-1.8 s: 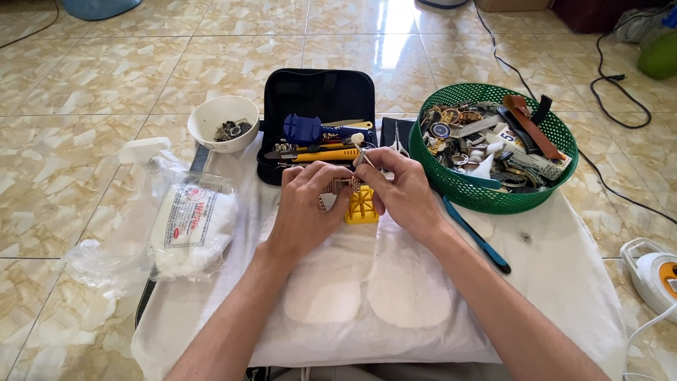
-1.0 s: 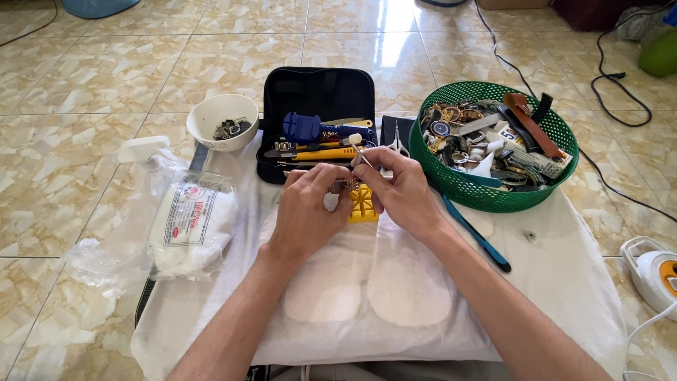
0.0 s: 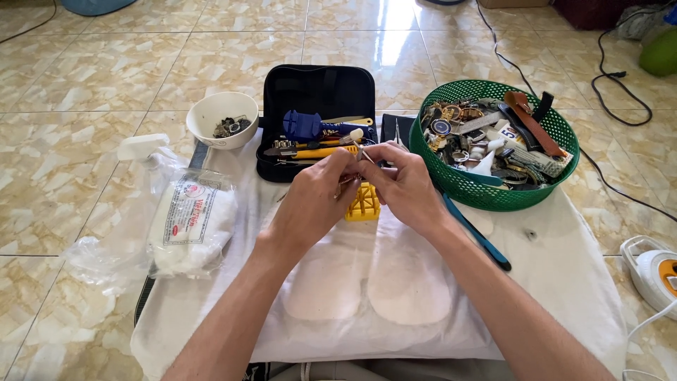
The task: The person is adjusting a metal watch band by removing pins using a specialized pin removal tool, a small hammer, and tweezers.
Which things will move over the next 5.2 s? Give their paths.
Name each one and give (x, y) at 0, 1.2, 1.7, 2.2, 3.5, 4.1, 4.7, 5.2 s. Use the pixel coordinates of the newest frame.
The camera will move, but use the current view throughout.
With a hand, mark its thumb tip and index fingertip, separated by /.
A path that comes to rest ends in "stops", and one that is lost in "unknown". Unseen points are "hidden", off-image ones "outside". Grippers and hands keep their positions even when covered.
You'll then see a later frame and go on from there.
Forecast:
gold metal-band watch: (347, 181) (344, 181) (335, 181) (332, 187) (353, 182) (356, 181) (358, 181) hidden
left hand: (358, 181)/(354, 169) (368, 180)/(352, 170) (364, 173)/(355, 167) (361, 170)/(361, 164) (375, 188)/(355, 174) (374, 188)/(359, 171) (376, 187)/(367, 169) (374, 188)/(379, 167)
right hand: (364, 165)/(355, 154) (365, 163)/(356, 156) (360, 164)/(354, 156) (356, 165)/(353, 152) (373, 156)/(366, 152) stops

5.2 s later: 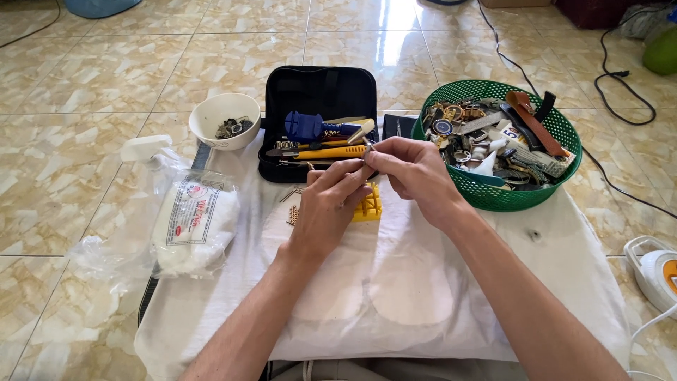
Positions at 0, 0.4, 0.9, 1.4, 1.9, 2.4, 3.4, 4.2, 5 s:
small watchmaker's hammer: (369, 145) (369, 146) (401, 138) (399, 139) (404, 130) (403, 126) (391, 133) (401, 117) (389, 134)
right hand: (374, 158)/(367, 154) (366, 157)/(364, 149) (411, 154)/(402, 142) (416, 144)/(405, 137) (414, 134)/(405, 132) (416, 132)/(405, 130) (406, 131)/(398, 131) (412, 128)/(400, 131) (400, 133)/(391, 130)

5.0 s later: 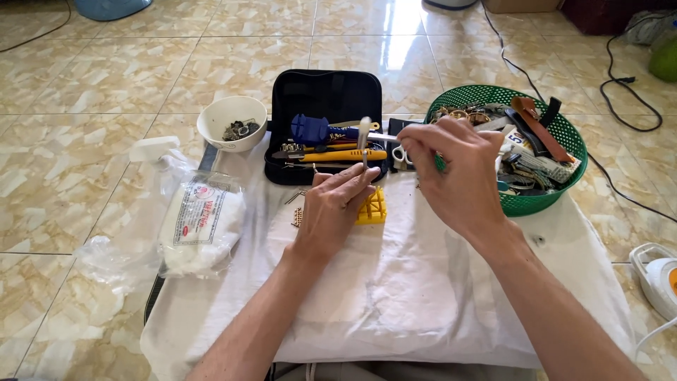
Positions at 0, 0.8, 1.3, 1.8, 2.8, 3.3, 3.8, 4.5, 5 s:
small watchmaker's hammer: (394, 139) (392, 141) (389, 141) (398, 128) (389, 143) (388, 145) (399, 125) (406, 113) (403, 125)
right hand: (405, 138)/(396, 135) (408, 141)/(397, 137) (408, 141)/(396, 141) (407, 135)/(396, 131) (410, 138)/(396, 134) (407, 141)/(395, 138) (412, 129)/(399, 124) (411, 132)/(402, 126) (412, 134)/(406, 124)

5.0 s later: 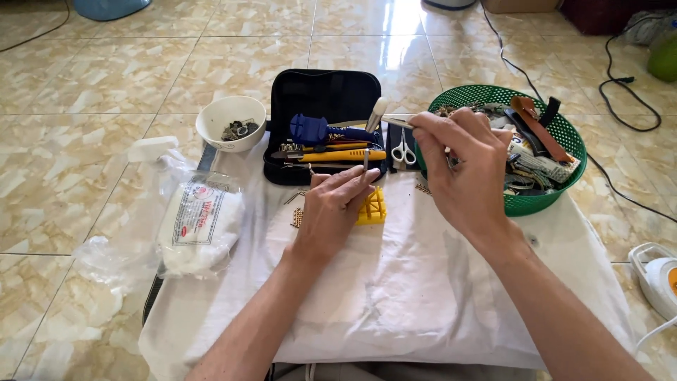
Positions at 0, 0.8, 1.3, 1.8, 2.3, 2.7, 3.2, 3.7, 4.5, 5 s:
gold metal-band watch: hidden hidden (348, 187) (348, 187) (346, 185) (348, 181) (355, 168) (287, 149) (290, 151) (334, 162)
small watchmaker's hammer: (406, 124) (393, 138) (390, 162) (389, 186) stops
thin metal pin punch: (366, 160) (365, 161) (349, 154) (347, 156) hidden hidden hidden (333, 192) (338, 165) (378, 156)
yellow watch band holder block: (370, 206) (370, 206) (370, 206) (370, 206) (370, 206) (370, 206) (370, 206) (377, 204) (384, 209) (384, 209)
left hand: (372, 189)/(376, 171) (375, 190)/(379, 170) (375, 189)/(373, 167) (372, 186)/(370, 169) (365, 186)/(341, 164) (371, 191)/(356, 173) (360, 175)/(353, 164) (292, 150)/(291, 158) (306, 148)/(269, 135) (348, 163)/(315, 140)
right hand: (414, 133)/(408, 123) (412, 135)/(403, 131) (400, 170)/(385, 158) (375, 186)/(363, 169) (364, 187)/(357, 174) (369, 174)/(364, 167) (379, 166)/(375, 154) (360, 221)/(348, 180) (347, 173)/(341, 165) (382, 168)/(377, 155)

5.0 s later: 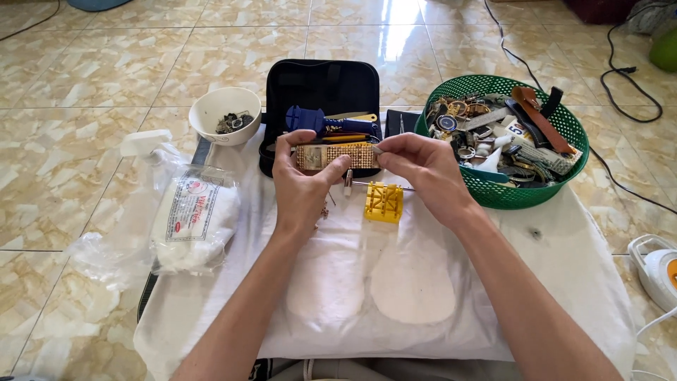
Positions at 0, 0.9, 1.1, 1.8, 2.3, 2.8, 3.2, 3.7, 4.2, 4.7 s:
gold metal-band watch: (332, 157) (338, 176) (343, 179) (350, 175) (343, 179) (343, 185) (361, 177) (365, 178) (356, 181) (358, 183)
thin metal pin punch: (377, 150) (371, 144) (362, 138) (366, 158) (365, 170) (369, 171) (381, 166) (381, 168) stops
yellow watch band holder block: (384, 202) (374, 199) (366, 197) (375, 201) stops
left hand: (346, 158)/(313, 134) (365, 187)/(353, 165) (363, 183)/(361, 165) (349, 179)/(356, 169) (357, 179)/(357, 167) (351, 189)/(351, 177) (350, 183)/(360, 174) (355, 181)/(363, 172) (369, 181)/(372, 174) (369, 184)/(373, 179)
right hand: (381, 163)/(375, 150) (380, 149)/(371, 148) (373, 140)/(363, 139) (369, 164)/(366, 156) (367, 178)/(372, 169) (375, 177)/(378, 173) (382, 175)/(388, 168) (383, 177)/(386, 170) stops

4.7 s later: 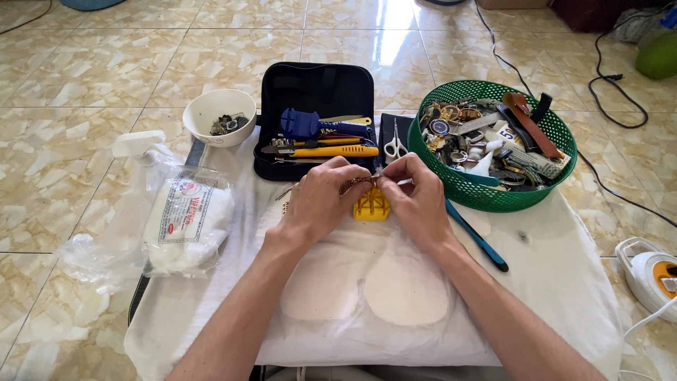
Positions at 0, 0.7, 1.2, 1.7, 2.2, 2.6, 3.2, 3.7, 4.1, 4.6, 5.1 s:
gold metal-band watch: (354, 183) (356, 188) (360, 186) (361, 186) (365, 187) (363, 188) (363, 186) (357, 191) (357, 191) (368, 186) (362, 181)
thin metal pin punch: (378, 173) (386, 163) (384, 164) (385, 164) (386, 167) (388, 170) (385, 168) (386, 167) (384, 168) (387, 160) (386, 166)
left hand: (365, 184)/(370, 180) (362, 193)/(359, 181) (373, 184)/(375, 179) (373, 181)/(373, 174) (376, 183)/(376, 179) (379, 183)/(378, 180) (377, 185)/(377, 178) (376, 186)/(377, 176) (377, 185)/(379, 177) (397, 172)/(394, 155) (387, 174)/(389, 157)
right hand: (382, 182)/(384, 175) (392, 166)/(389, 161) (392, 165)/(387, 159) (394, 163)/(388, 156) (396, 163)/(391, 157) (397, 163)/(394, 156) (393, 165)/(390, 158) (394, 165)/(390, 157) (392, 165)/(388, 158) (394, 167)/(390, 159) (405, 185)/(400, 174)

